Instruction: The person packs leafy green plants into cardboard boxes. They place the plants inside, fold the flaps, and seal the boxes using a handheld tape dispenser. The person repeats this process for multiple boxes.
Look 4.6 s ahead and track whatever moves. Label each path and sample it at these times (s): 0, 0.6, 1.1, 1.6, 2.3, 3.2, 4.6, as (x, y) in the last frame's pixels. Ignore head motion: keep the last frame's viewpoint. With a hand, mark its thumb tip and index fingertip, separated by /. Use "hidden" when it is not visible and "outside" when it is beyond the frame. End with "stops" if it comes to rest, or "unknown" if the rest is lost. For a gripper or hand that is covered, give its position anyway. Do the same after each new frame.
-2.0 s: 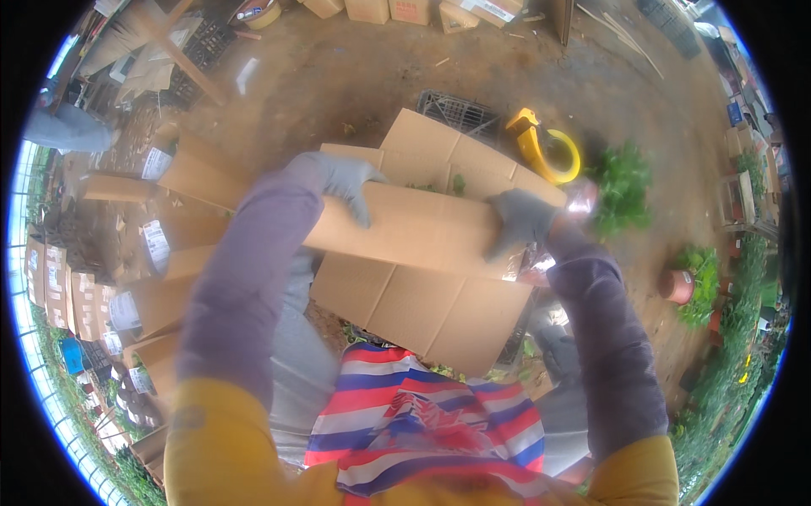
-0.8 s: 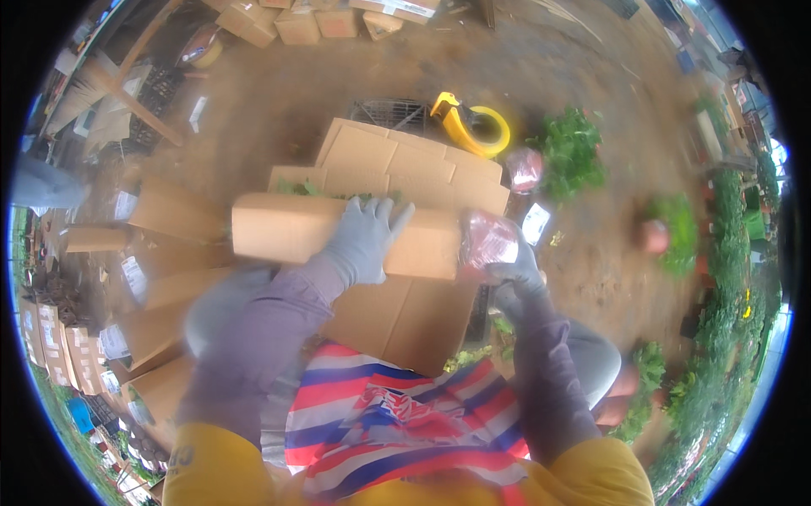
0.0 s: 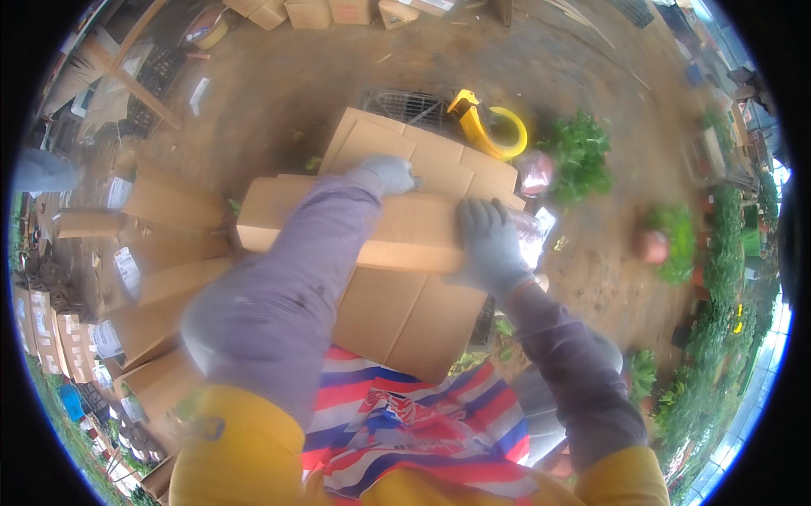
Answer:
potted plant in cardboard sleeve: (387, 229) (377, 256) (374, 273) (371, 277) (380, 276) (372, 280) (380, 285)
left hand: (419, 184)/(403, 176) (431, 278)/(430, 235) (436, 300)/(435, 263) (347, 258)/(335, 252) (371, 271)/(373, 205) (373, 310)/(383, 242) (378, 289)/(384, 254)
right hand: (451, 273)/(464, 204) (443, 281)/(463, 247) (443, 306)/(452, 239) (442, 308)/(453, 246) (447, 307)/(455, 246) (452, 300)/(444, 224) (512, 138)/(517, 125)

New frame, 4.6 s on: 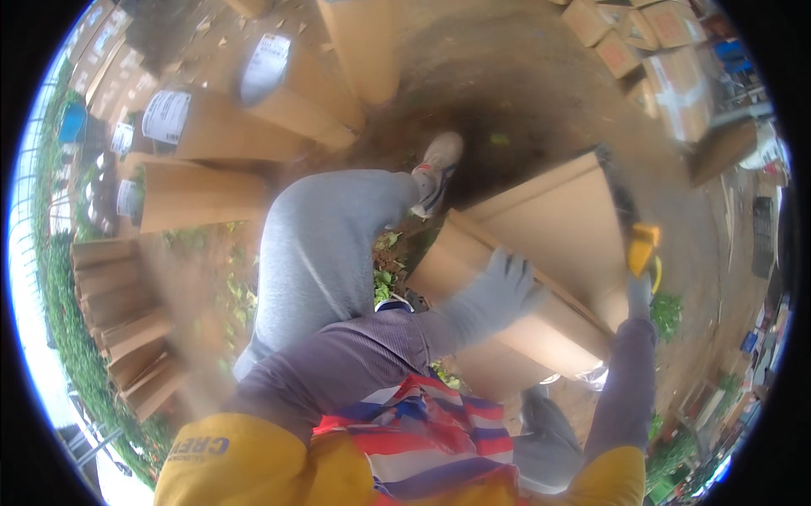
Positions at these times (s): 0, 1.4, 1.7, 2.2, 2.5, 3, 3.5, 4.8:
potted plant in cardboard sleeve: (513, 301) (534, 295) (530, 301) (519, 311) (543, 279) (561, 253) (585, 252) (585, 241)
yellow tape dispenser: (644, 256) (511, 394) (619, 454) (650, 368) (646, 439) (646, 433) (649, 378) (661, 392)
left hand: (509, 302)/(538, 282) (509, 291)/(530, 256) (528, 329)/(576, 285) (551, 334)/(577, 315) (564, 327)/(594, 277) (571, 304)/(615, 259) (601, 277)/(616, 274) (575, 307)/(578, 286)
right hand: (634, 264)/(644, 259) (518, 344)/(527, 340) (630, 412)/(638, 392) (646, 333)/(648, 315) (631, 395)/(642, 378) (612, 399)/(632, 382) (590, 374)/(615, 374) (636, 365)/(649, 352)

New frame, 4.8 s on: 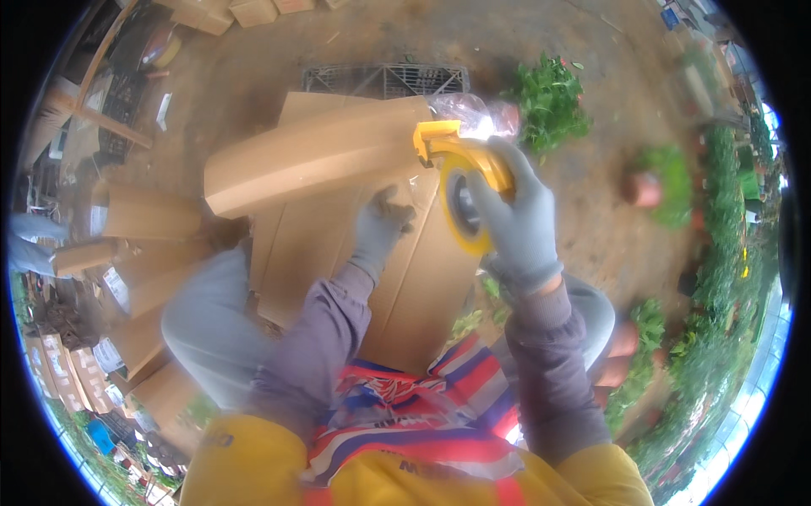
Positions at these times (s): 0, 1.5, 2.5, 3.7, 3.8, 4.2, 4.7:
yellow tape dispenser: (466, 183) (464, 192) (455, 134) (465, 206) (463, 182) (445, 187) (445, 149)
left hand: (408, 198)/(399, 179) (404, 164)/(383, 101) (421, 150)/(436, 121) (405, 185)/(389, 115) (409, 175)/(402, 96) (388, 160)/(394, 87) (393, 179)/(373, 111)
right hand: (479, 176)/(488, 147) (474, 159)/(486, 132) (452, 171)/(486, 131) (460, 203)/(476, 161) (460, 205)/(481, 162) (441, 203)/(468, 161) (471, 119)/(487, 97)

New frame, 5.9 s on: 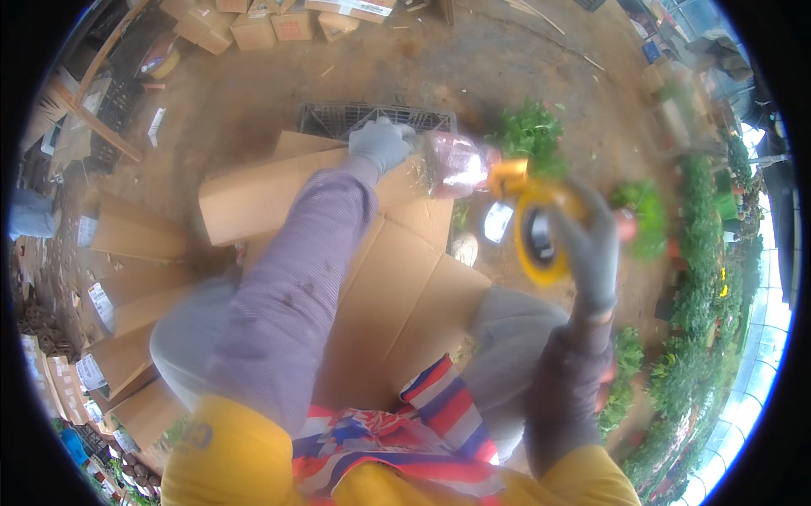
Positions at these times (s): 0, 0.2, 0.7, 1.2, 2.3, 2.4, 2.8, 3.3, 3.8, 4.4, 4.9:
potted plant in cardboard sleeve: (336, 183) (335, 187) (313, 238) (345, 239) (201, 283) (204, 290) (254, 246) (383, 221) (268, 173) (147, 281) (158, 348)
yellow tape dispenser: (540, 225) (511, 116) (391, 128) (399, 129) stops
left hand: (425, 152)/(407, 136) (427, 188)/(411, 158) (458, 208)/(454, 180) (431, 249)/(425, 224) (271, 274)/(276, 254) (269, 274)/(274, 254) (262, 257)/(275, 243) (292, 256)/(314, 246) (289, 285)/(313, 270) (283, 299)/(277, 297) (291, 311)/(280, 310)
right hand: (552, 213)/(560, 186) (518, 128)/(518, 98) (427, 143)/(424, 136) (412, 195)/(414, 197) (362, 256)/(370, 248) (362, 255)/(369, 249) (359, 246)/(356, 239) (372, 245)/(363, 242) (346, 195)/(332, 192) (487, 233)/(492, 243) (479, 238)/(486, 245)

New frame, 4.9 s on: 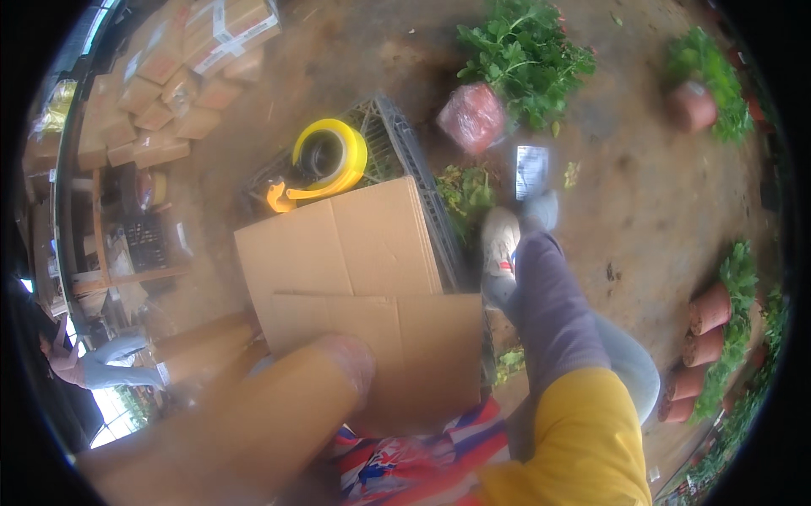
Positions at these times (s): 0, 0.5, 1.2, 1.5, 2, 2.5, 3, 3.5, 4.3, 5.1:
potted plant in cardboard sleeve: (241, 436) (240, 366) outside outside outside outside outside outside stops
white shipping label: (531, 172) (562, 150) outside hidden hidden hidden hidden hidden hidden hidden
left hand: (344, 362)/(341, 358) (371, 398)/(361, 379) outside outside unknown
right hand: (526, 194)/(539, 197) (555, 211)/(562, 200) outside unknown

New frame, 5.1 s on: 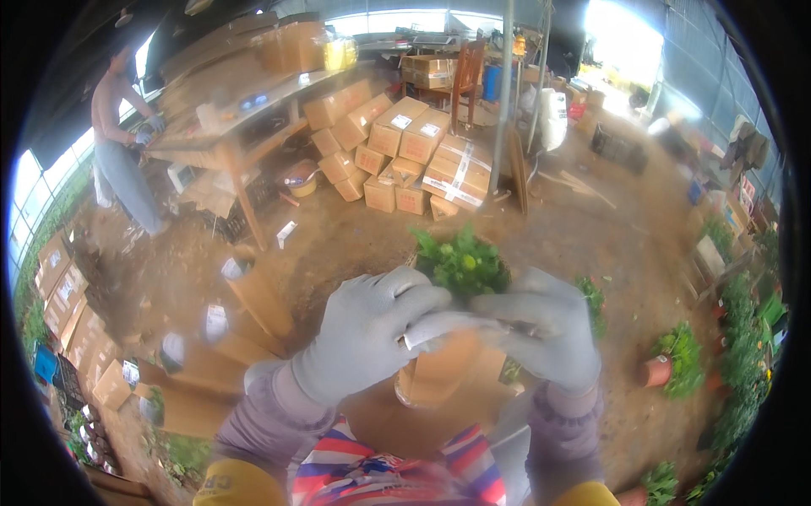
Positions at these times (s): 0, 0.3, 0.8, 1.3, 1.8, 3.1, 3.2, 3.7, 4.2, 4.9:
potted plant in cardboard sleeve: (446, 342) (443, 366) (345, 227) (303, 250) (288, 267) stops
yellow tape dispenser: hidden hidden (478, 294) (478, 294) (478, 294) (478, 294) (478, 294) (478, 294) (478, 294) (511, 268)
white shipping label: (450, 326) (463, 334) (331, 239) (291, 208) (266, 220) stops
flat creased cardboard sheet: (424, 417) (417, 407) (411, 396) (410, 397) (409, 400) (413, 404) (411, 402) (412, 401) (406, 411) (414, 405)
left hand: (432, 344)/(443, 296) (439, 329)/(444, 312) (321, 144)/(314, 131) (292, 226)/(281, 222) (273, 249)/(265, 241) (367, 380)/(344, 360) (365, 377)/(343, 360) (359, 373)/(347, 370) (353, 380)/(345, 378) (360, 363)/(342, 364)
right hand: (495, 331)/(491, 303) (540, 308)/(537, 295) (482, 327)/(479, 328) (467, 352)/(463, 346) (460, 357)/(456, 353) (475, 401)/(487, 396) (480, 395)/(487, 393) (470, 412)/(475, 414) (482, 394)/(499, 392) (509, 281)/(520, 265)

